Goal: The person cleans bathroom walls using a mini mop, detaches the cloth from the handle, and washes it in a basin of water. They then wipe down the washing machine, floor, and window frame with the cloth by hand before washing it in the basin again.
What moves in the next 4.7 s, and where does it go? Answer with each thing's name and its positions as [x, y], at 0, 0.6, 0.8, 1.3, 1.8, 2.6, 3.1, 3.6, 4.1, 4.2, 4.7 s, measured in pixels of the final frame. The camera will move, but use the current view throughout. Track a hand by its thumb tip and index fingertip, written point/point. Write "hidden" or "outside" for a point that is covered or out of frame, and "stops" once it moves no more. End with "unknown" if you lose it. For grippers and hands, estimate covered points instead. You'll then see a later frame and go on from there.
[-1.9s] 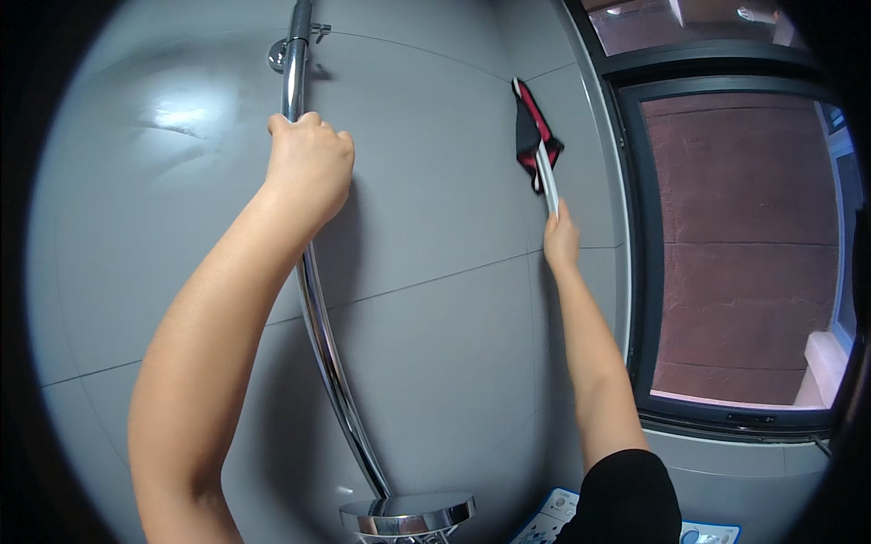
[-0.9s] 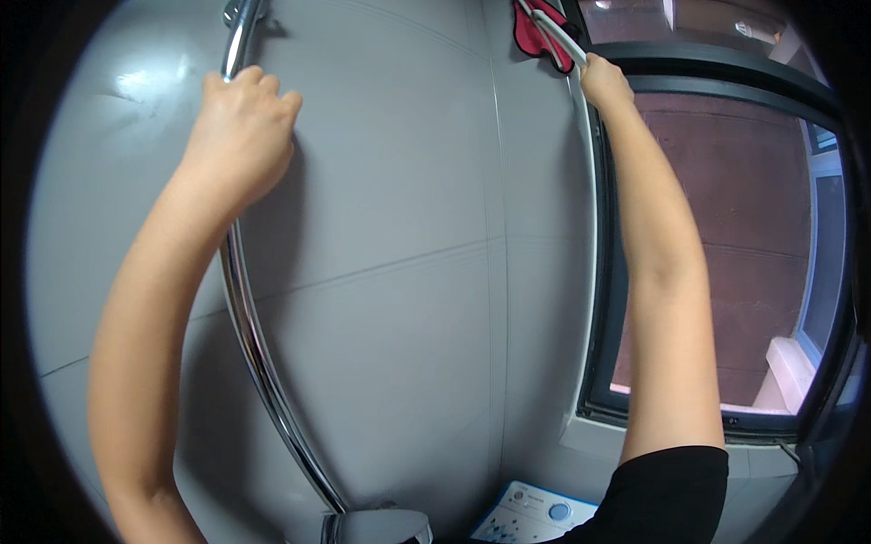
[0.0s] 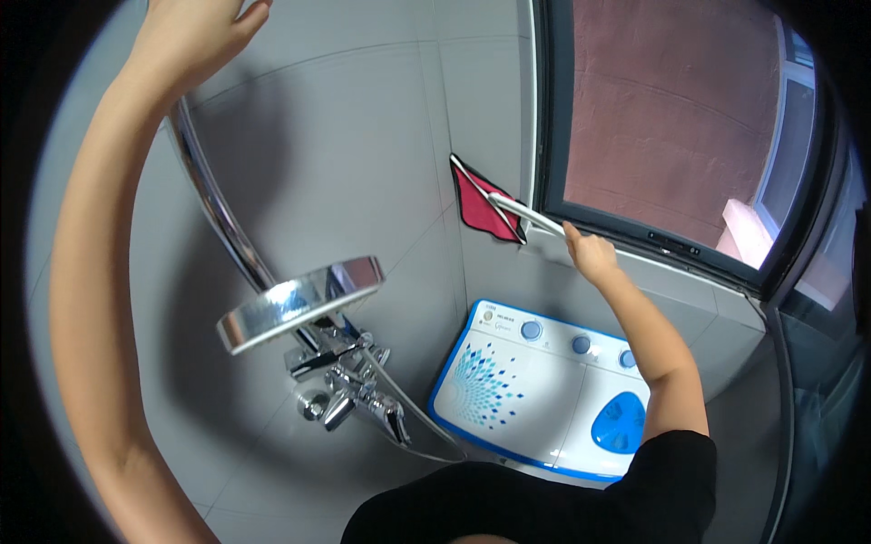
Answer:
pink and dark gray cloth: [483, 207] [490, 248] [510, 164] [542, 137] outside [518, 28] [520, 269] [526, 268] [503, 325] [529, 329] [519, 332]
white mini mop handle: [524, 211] [525, 248] [557, 190] [561, 190] outside [559, 80] [545, 308] [566, 315] [570, 303] [536, 316] [525, 332]
right hand: [572, 249]/[569, 233] [573, 271]/[565, 253] [598, 234]/[597, 214] [574, 219]/[572, 204] [575, 1]/[561, 3] [574, 106]/[562, 106] [562, 328]/[551, 324] [592, 342]/[582, 330] [611, 369]/[606, 349] [585, 369]/[573, 355] [520, 326]/[513, 309]

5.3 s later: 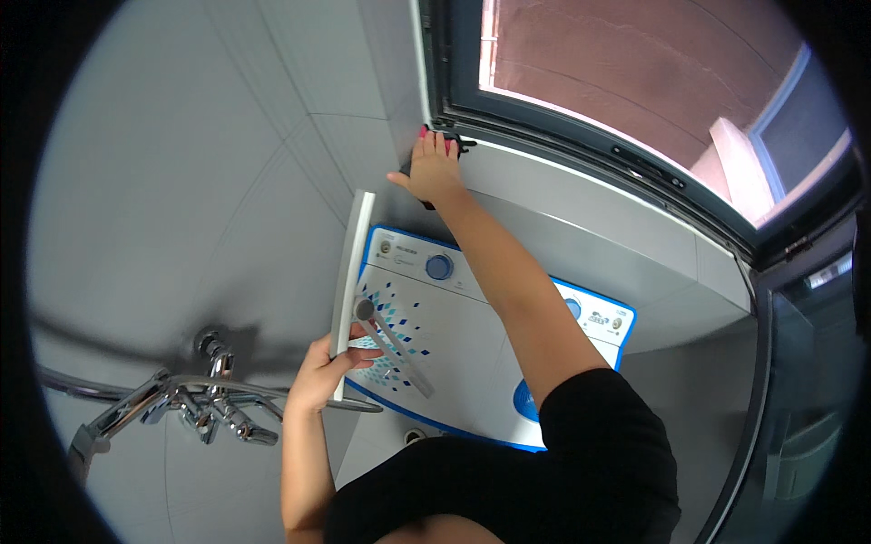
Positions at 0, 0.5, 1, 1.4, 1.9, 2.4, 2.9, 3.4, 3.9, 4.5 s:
pink and dark gray cloth: [438, 156] [596, 215] [723, 287] [717, 285] [658, 223] [535, 171] [428, 160] [348, 455] outside outside
white mini mop handle: [376, 326] [471, 321] [535, 340] [514, 331] [505, 335] [444, 344] [385, 386] [299, 500] outside outside
left hand: [355, 359]/[370, 328] [455, 342]/[468, 317] [528, 355]/[543, 339] [506, 348]/[520, 332] [494, 355]/[509, 334] [427, 370]/[439, 346] [368, 430]/[369, 399] outside/[294, 533] outside outside
right hand: [392, 176]/[421, 137] [563, 230]/[592, 187] [718, 267]/[735, 265] [719, 264]/[731, 279] [640, 209]/[653, 213] [513, 178]/[525, 166] [426, 166]/[418, 157] [338, 431]/[327, 436] outside outside

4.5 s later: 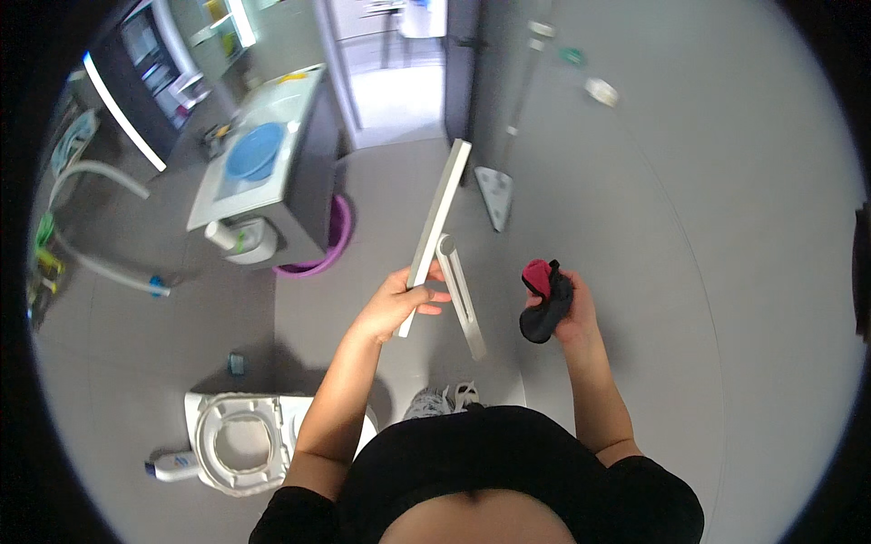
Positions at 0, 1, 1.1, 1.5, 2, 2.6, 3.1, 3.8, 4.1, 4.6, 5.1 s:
pink and dark gray cloth: [544, 299] [334, 98] [325, 91] [302, 85] [267, 166] [273, 165] [277, 174] [233, 133] [259, 164] [266, 166] [252, 146]
white mini mop handle: [450, 267] [295, 122] [291, 116] [279, 89] stops
left hand: [429, 294]/[446, 270] [287, 116]/[283, 123] [285, 112]/[281, 118] [270, 115]/[268, 128] [251, 174]/[253, 182] [272, 172]/[266, 168] [283, 173]/[282, 176] [232, 147]/[230, 144] [270, 167]/[269, 169] [260, 167]/[262, 171] [249, 165]/[254, 162]
right hand: [562, 270]/[546, 269] [334, 86]/[325, 92] [324, 81]/[316, 86] [299, 78]/[293, 83] [270, 162]/[268, 162] [277, 163]/[279, 165] [293, 160]/[292, 166] [237, 119]/[234, 121] [271, 151]/[271, 152] [283, 163]/[277, 167] [252, 131]/[248, 133]

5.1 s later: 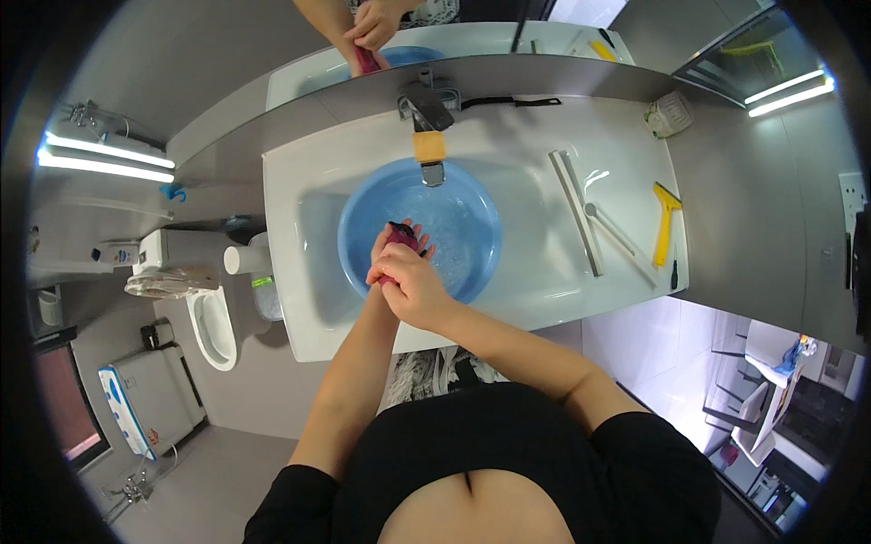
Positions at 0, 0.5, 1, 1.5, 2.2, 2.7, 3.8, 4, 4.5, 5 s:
pink and dark gray cloth: [400, 245] [401, 257] [409, 250] [422, 239] [399, 215] [268, 417] [212, 497] [210, 500] [180, 490] [155, 460]
left hand: [387, 226]/[407, 221] [385, 236]/[403, 221] [371, 225]/[402, 232] [402, 216]/[426, 241] [417, 254]/[356, 192] [257, 435]/[238, 431] [228, 515]/[221, 514] [227, 519]/[215, 521] [192, 505]/[187, 506] [171, 478]/[166, 473]
right hand: [386, 281]/[376, 277] [386, 234]/[394, 205] [388, 230]/[396, 215] [411, 218]/[406, 238] [386, 210]/[374, 178] [287, 408]/[254, 392] [210, 488]/[217, 490] [209, 489]/[213, 491] [175, 481]/[180, 484] [147, 450]/[153, 454]

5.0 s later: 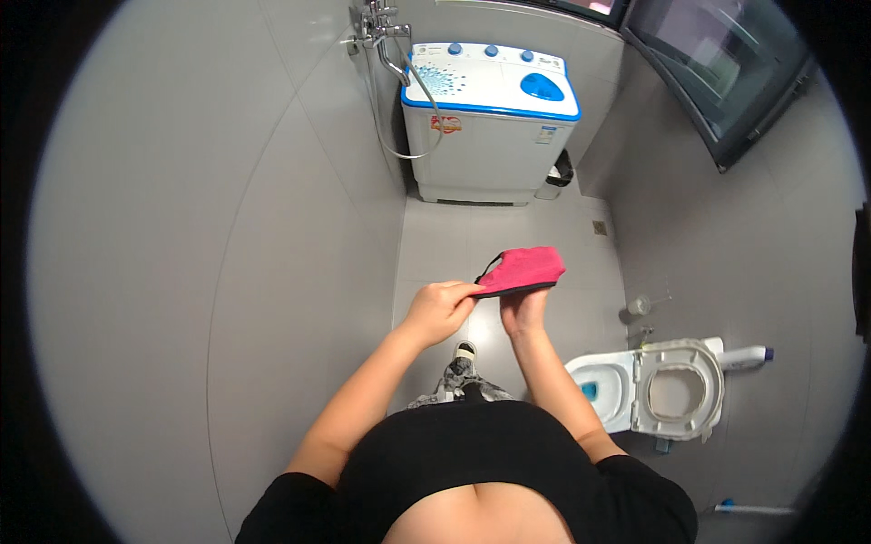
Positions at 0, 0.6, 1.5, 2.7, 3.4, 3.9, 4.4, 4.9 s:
pink and dark gray cloth: [523, 271] [557, 147] [483, 87] [460, 115] [429, 81] [423, 69] [465, 64] [509, 78]
left hand: [469, 300]/[482, 285] [461, 134]/[462, 120] [455, 83]/[454, 81] [451, 87]/[448, 86] [454, 94]/[450, 92] [445, 100]/[441, 99] [459, 93]/[456, 91] [469, 88]/[466, 86]
right hand: [551, 264]/[523, 252] [578, 134]/[560, 137] [471, 100]/[472, 86] [469, 130]/[452, 120] [423, 88]/[417, 73] [417, 77]/[420, 60] [455, 69]/[466, 51] [496, 80]/[509, 66]

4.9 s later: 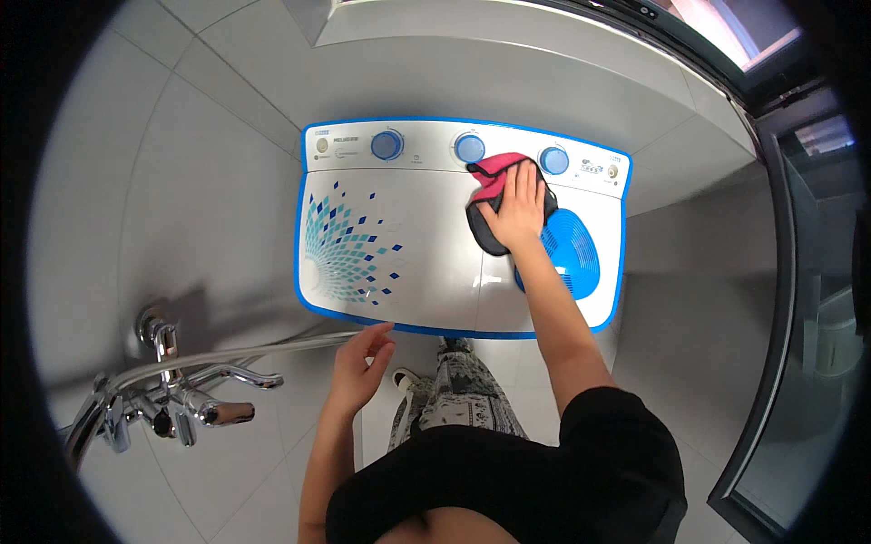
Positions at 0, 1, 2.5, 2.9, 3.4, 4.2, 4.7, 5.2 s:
pink and dark gray cloth: [508, 200] [529, 313] [600, 197] [589, 278] [448, 295] [338, 395] [207, 400] [229, 326]
left hand: [389, 347]/[389, 327] [435, 346]/[438, 326] [453, 343]/[458, 324] [440, 384]/[447, 364] [380, 438]/[379, 422] [335, 461]/[331, 448] [307, 458]/[301, 446] [310, 455]/[305, 444]
right hand: [480, 203]/[513, 165] [510, 338]/[523, 300] [588, 197]/[619, 180] [582, 273]/[613, 261] [431, 315]/[435, 287] [339, 403]/[334, 387] [217, 410]/[198, 393] [225, 329]/[225, 302]

